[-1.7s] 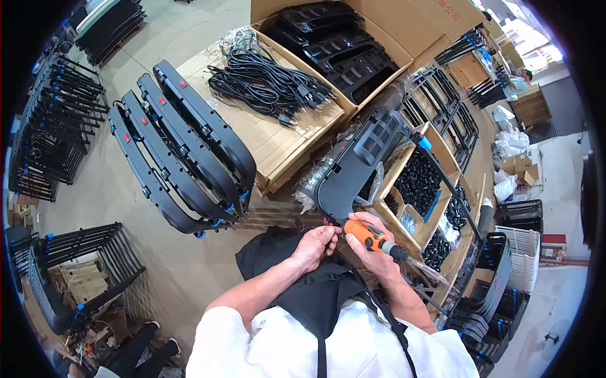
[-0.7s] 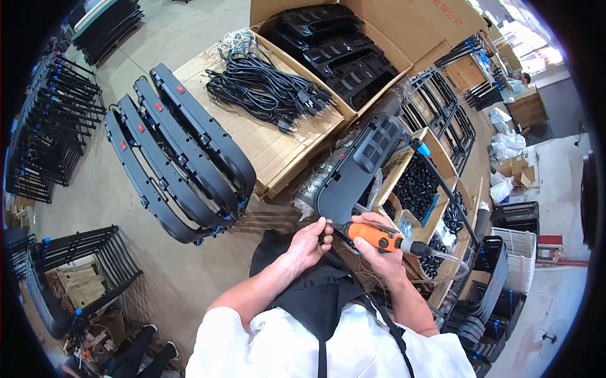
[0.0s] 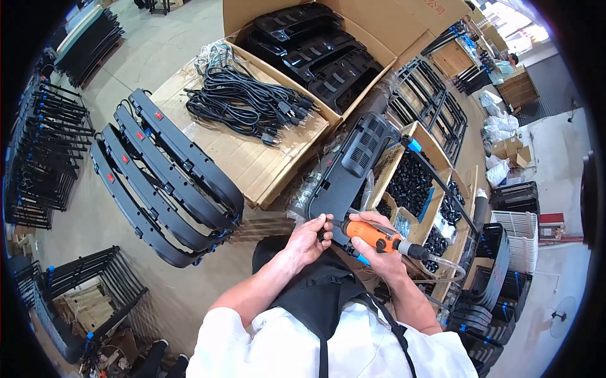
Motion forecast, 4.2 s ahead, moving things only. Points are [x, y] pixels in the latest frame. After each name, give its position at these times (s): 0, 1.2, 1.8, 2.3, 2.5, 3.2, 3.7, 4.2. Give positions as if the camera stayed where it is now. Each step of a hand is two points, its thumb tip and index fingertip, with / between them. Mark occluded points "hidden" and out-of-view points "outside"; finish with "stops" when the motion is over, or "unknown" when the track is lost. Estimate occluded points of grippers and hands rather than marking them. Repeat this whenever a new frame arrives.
orange pneumatic screwdriver: [375, 236] [347, 204] [386, 205] [434, 200] [441, 192] [432, 133] [424, 129] [434, 131]
handful of small black screws: [321, 234] hidden [315, 229] [374, 199] [387, 192] hidden hidden hidden
left hand: [322, 215]/[330, 219] [314, 230]/[326, 234] [320, 207]/[328, 216] [374, 178]/[381, 184] [385, 171]/[393, 176] [397, 186]/[402, 191] [393, 174]/[398, 181] [388, 153]/[393, 156]
right hand: [355, 242]/[361, 216] [330, 207]/[331, 192] [367, 211]/[373, 183] [420, 203]/[426, 183] [429, 192]/[434, 175] [421, 133]/[424, 121] [414, 131]/[415, 125] [422, 131]/[425, 120]

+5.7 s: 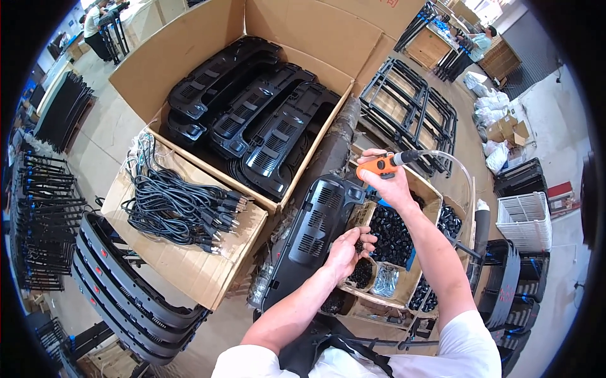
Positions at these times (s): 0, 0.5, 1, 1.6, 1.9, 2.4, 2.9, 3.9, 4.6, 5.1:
orange pneumatic screwdriver: [380, 165] [373, 163] [389, 181] [381, 199] [369, 192] [346, 176] [339, 181] [465, 294] [455, 326] [425, 278]
handful of small black screws: [359, 246] [360, 251] [340, 234] [328, 220] [328, 216] [329, 235] [323, 266] hidden hidden hidden
left hand: [356, 228]/[368, 229] [361, 235]/[370, 236] [340, 214]/[348, 214] [323, 199]/[331, 199] [317, 195]/[328, 195] [320, 219]/[332, 221] [318, 248]/[331, 251] [340, 292]/[339, 295] [363, 244]/[370, 238] [377, 252]/[377, 245]
right hand: [363, 174]/[366, 155] [358, 174]/[360, 161] [369, 189]/[372, 166] [363, 209]/[366, 181] [352, 201]/[354, 174] [328, 186]/[332, 164] [321, 190]/[325, 176] [453, 292]/[463, 275] [446, 326]/[453, 314] [417, 277]/[423, 264]

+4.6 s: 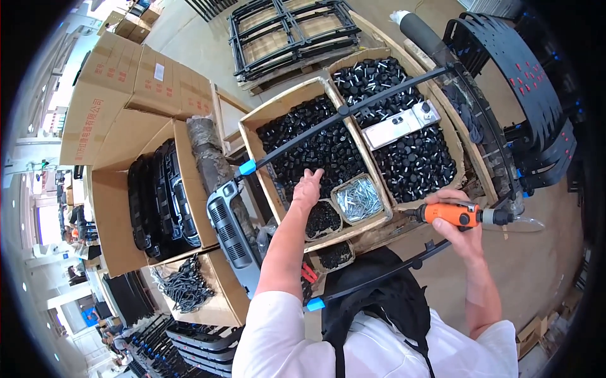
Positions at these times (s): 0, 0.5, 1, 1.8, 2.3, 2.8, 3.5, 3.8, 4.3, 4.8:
orange pneumatic screwdriver: [452, 215] [372, 175] [337, 162] stops
handful of black plastic caps: hidden [313, 204] [311, 273] [322, 255] [322, 254] [325, 255] [333, 253] [333, 254] [318, 262] hidden
few silver bolts: hidden hidden hidden hidden hidden [341, 211] [326, 245] [325, 246] [301, 259] [267, 265]
left hand: [318, 185]/[319, 174] [305, 197]/[307, 188] [300, 265]/[305, 256] [313, 248]/[319, 242] [312, 246]/[318, 241] [317, 246]/[322, 238] [329, 247]/[332, 238] [328, 248]/[332, 240] [310, 256]/[318, 253] [271, 278]/[272, 271]
right hand: [437, 223]/[440, 194] [358, 186]/[359, 163] [357, 192]/[356, 186] [367, 191]/[368, 188] [358, 181]/[357, 182] [337, 202]/[336, 204] [325, 240]/[324, 242] [324, 240]/[323, 242] [307, 263]/[306, 257] [271, 270]/[266, 263]

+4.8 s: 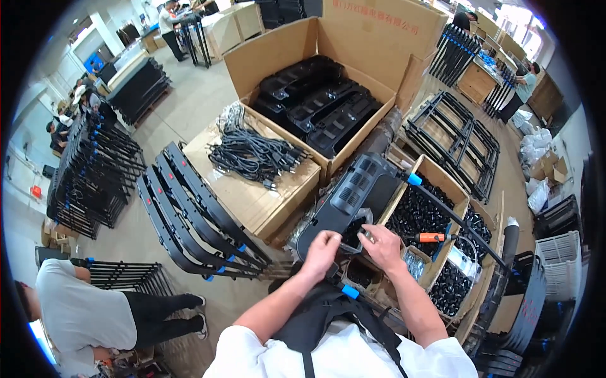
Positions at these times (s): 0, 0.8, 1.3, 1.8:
left hand: [338, 241]/[340, 238] [293, 218]/[300, 220] [328, 225]/[337, 230] [332, 223]/[341, 229]
right hand: [361, 238]/[365, 231] [326, 226]/[327, 215] [338, 213]/[336, 207] [336, 229]/[339, 218]

